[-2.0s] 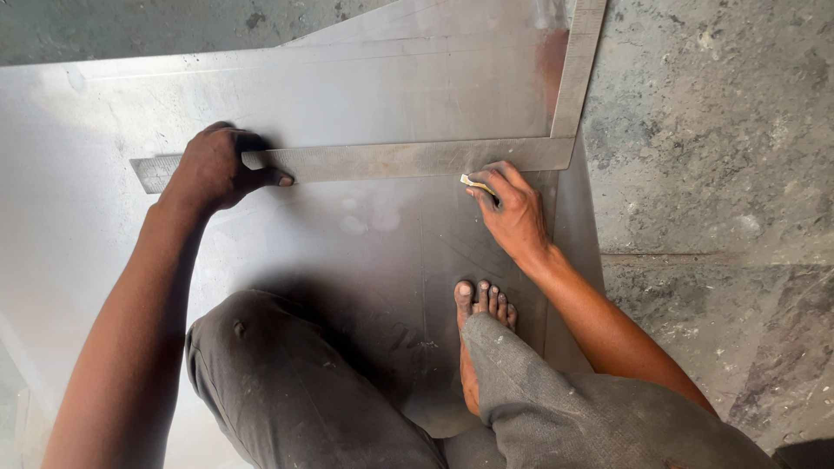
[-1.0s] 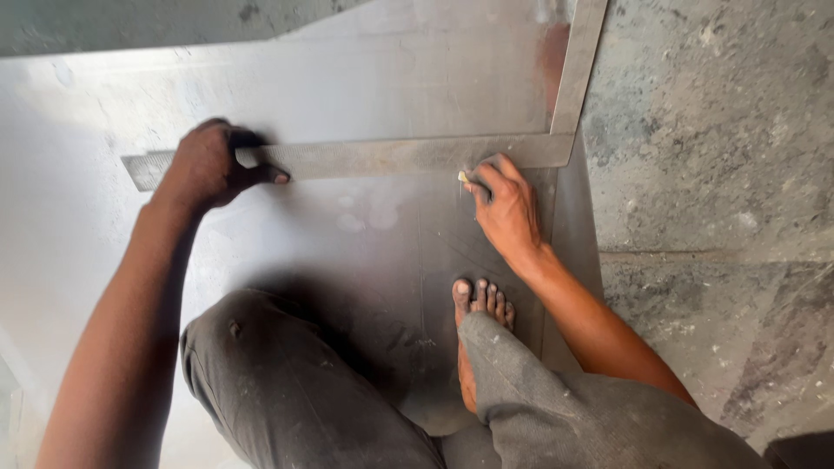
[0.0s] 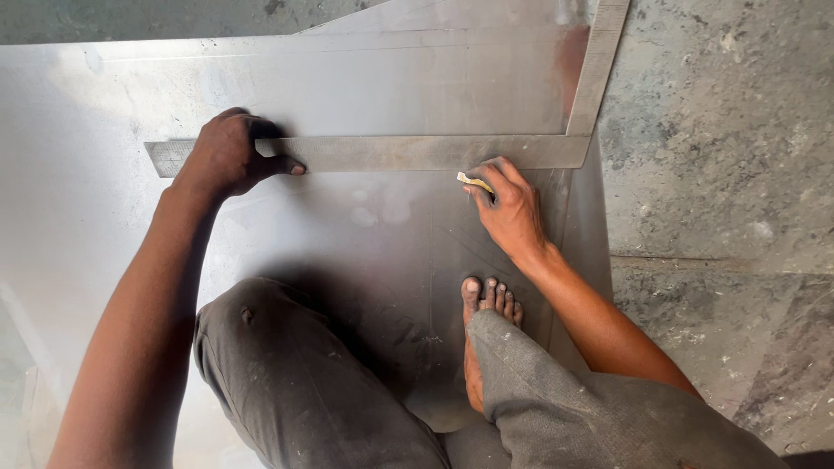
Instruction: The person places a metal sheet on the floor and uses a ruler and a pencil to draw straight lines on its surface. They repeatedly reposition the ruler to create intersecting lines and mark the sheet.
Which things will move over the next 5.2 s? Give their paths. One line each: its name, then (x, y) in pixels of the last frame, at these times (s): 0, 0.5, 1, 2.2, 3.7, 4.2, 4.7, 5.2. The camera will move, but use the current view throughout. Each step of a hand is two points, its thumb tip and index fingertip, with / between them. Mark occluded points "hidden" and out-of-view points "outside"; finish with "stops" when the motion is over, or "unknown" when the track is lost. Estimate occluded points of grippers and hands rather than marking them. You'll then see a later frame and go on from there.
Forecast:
L-shaped steel ruler: (399, 154) (398, 152) (398, 153) (323, 156) (283, 161) (282, 159) (276, 162) (283, 161)
small yellow marking pencil: (474, 182) (468, 242) (472, 182) hidden hidden hidden (188, 192) (190, 191)
left hand: (302, 174)/(277, 155) (305, 172)/(280, 153) (300, 174)/(281, 151) (134, 195)/(113, 147) (97, 191)/(74, 154) (111, 191)/(88, 145) (113, 193)/(90, 151) (120, 193)/(99, 146)
right hand: (468, 188)/(474, 175) (466, 248)/(469, 242) (463, 187)/(469, 177) unknown

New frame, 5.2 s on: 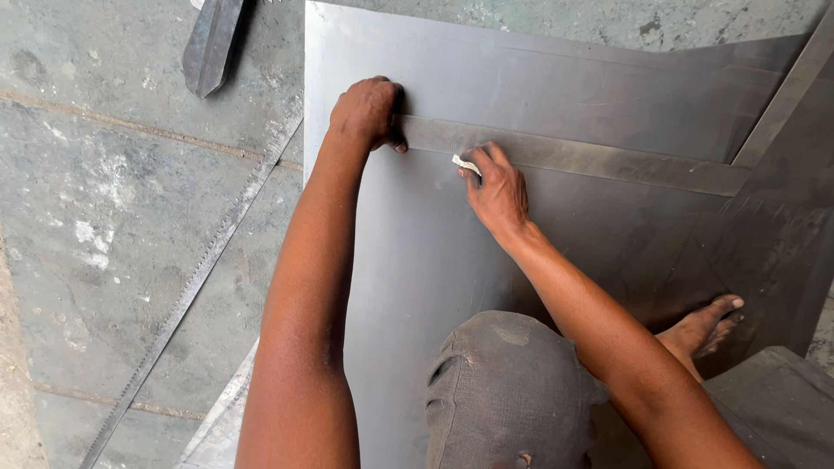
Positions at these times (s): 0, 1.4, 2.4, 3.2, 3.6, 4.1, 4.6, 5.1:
small yellow marking pencil: (467, 164) (462, 162) (460, 165) (446, 232) (452, 163) (442, 159) stops
right hand: (462, 172)/(466, 161) (464, 169)/(468, 162) (454, 172)/(460, 159) (443, 226)/(450, 209) (446, 171)/(450, 158) stops

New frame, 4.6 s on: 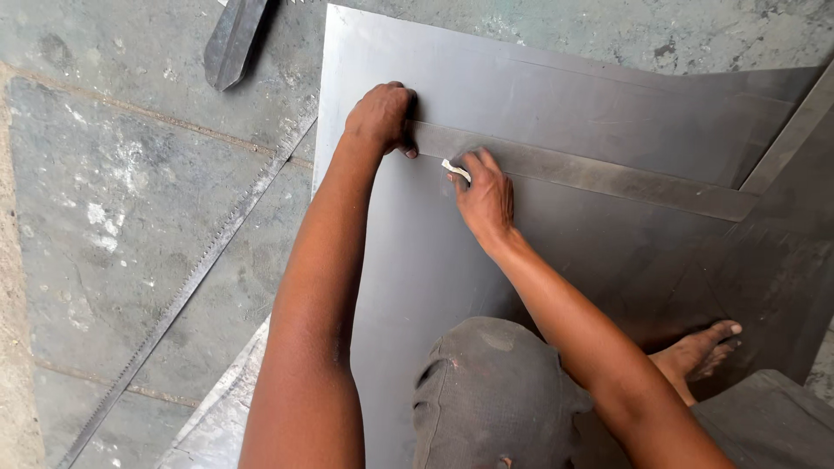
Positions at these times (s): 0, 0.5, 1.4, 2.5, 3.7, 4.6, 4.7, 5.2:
L-shaped steel ruler: (573, 171) (571, 170) (569, 170) (490, 311) (540, 421) (509, 421) (511, 420) (526, 445)
small yellow marking pencil: (456, 169) (451, 170) (457, 167) hidden outside (688, 467) (689, 465) (692, 458)
left hand: (410, 160)/(409, 114) (409, 160)/(407, 114) (409, 159)/(407, 115) (408, 269)/(392, 265) (433, 403)/(413, 378) (417, 417)/(396, 395) (421, 419)/(402, 396) (403, 441)/(402, 442)
right hand: (451, 178)/(458, 169) (448, 176)/(454, 167) (459, 176)/(465, 169) (594, 353)/(607, 347) outside/(686, 462) outside outside (672, 459)/(677, 456)

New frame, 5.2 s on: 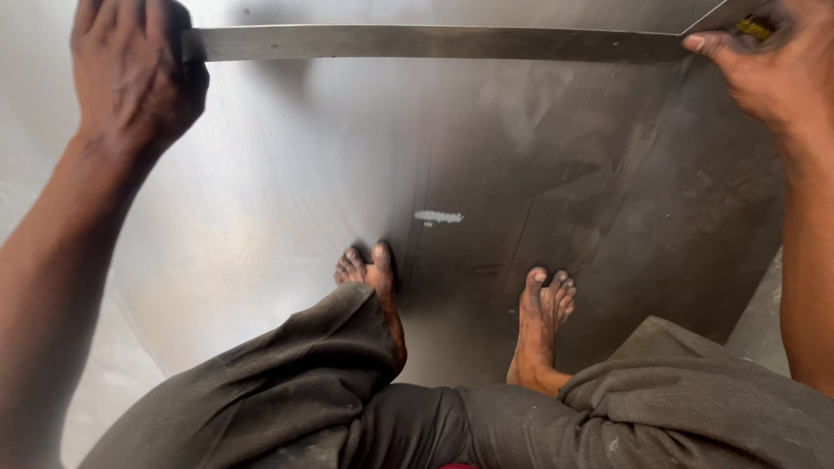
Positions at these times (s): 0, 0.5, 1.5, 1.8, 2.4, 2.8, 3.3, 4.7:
L-shaped steel ruler: (417, 42) (460, 142) (417, 148) (415, 150) (425, 149) stops
small yellow marking pencil: (752, 29) (713, 149) (662, 189) (649, 200) (620, 195) (617, 186) (622, 193) (620, 186)
left hand: (174, 53)/(170, 50) (340, 148)/(313, 123) (320, 156)/(295, 129) (315, 157)/(290, 135) (321, 154)/(301, 132) (329, 151)/(308, 125) (337, 153)/(314, 127) (330, 154)/(309, 126)
right hand: (708, 52)/(719, 45) (657, 155)/(696, 150) (537, 232)/(538, 225) (647, 206)/(655, 199) (616, 203)/(628, 189) (622, 201)/(626, 189) (615, 205)/(626, 193) (622, 197)/(626, 182)

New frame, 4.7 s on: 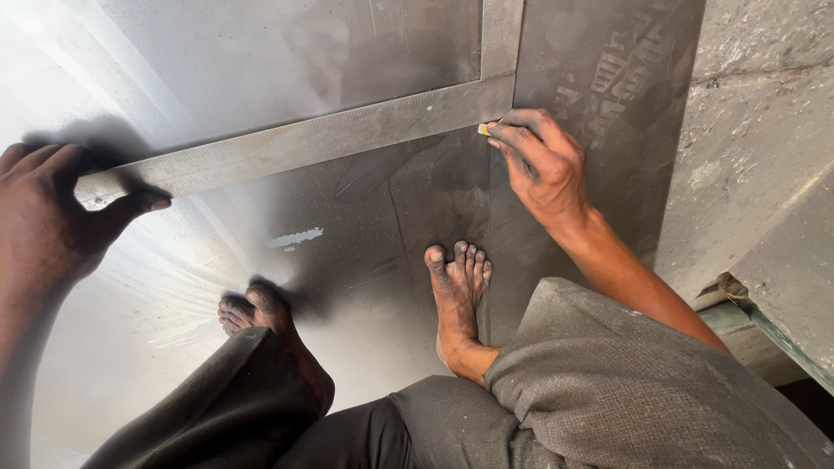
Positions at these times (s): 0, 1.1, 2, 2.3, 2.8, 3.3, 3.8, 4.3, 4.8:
L-shaped steel ruler: (280, 147) (283, 147) (278, 150) (279, 149) (274, 139) (259, 113) (261, 107) (265, 107) (260, 112)
small yellow marking pencil: (487, 130) (480, 137) (474, 135) (506, 115) (570, 74) (556, 121) (468, 133) (453, 129) (454, 141)
left hand: (160, 202)/(116, 181) (157, 204)/(122, 184) (161, 203)/(118, 191) (167, 204)/(121, 184) (161, 192)/(136, 166) (140, 181)/(110, 149) (147, 174)/(119, 137) (150, 172)/(122, 133) (155, 172)/(125, 131)
right hand: (496, 140)/(490, 125) (479, 144)/(481, 130) (481, 147)/(480, 132) (479, 209)/(469, 210) (545, 62)/(550, 51) (533, 124)/(544, 110) (459, 139)/(464, 124) (458, 135)/(459, 127) (466, 210)/(471, 196)

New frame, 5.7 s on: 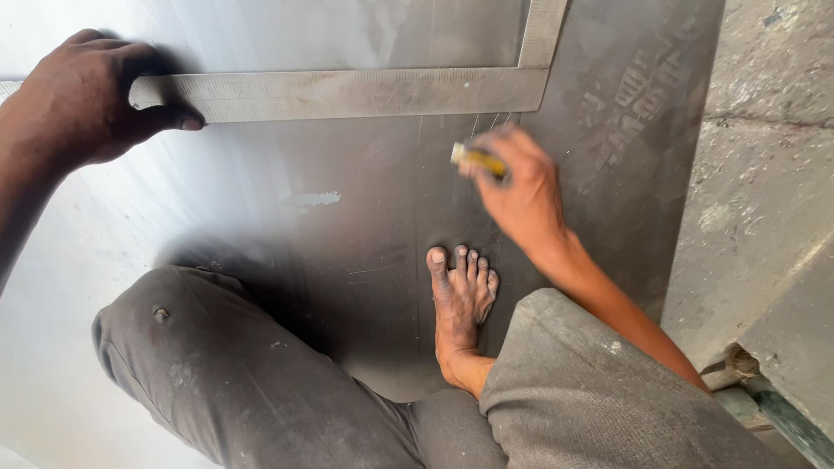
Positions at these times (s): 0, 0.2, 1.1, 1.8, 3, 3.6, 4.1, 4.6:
small yellow marking pencil: (478, 159) (475, 130) (476, 133) (464, 167) (446, 157) (432, 133) (424, 128) (416, 150)
left hand: (189, 121)/(169, 82) (187, 123)/(164, 88) (195, 120)/(181, 84) (195, 120)/(173, 87) (207, 124)/(188, 93) (205, 121)/(184, 84) (207, 121)/(188, 83) (210, 121)/(190, 77)
right hand: (462, 175)/(469, 157) (466, 137)/(474, 120) (463, 144)/(471, 127) (449, 184)/(459, 169) (435, 169)/(442, 159) (437, 156)/(441, 145) (415, 133)/(420, 118) (420, 167)/(430, 172)

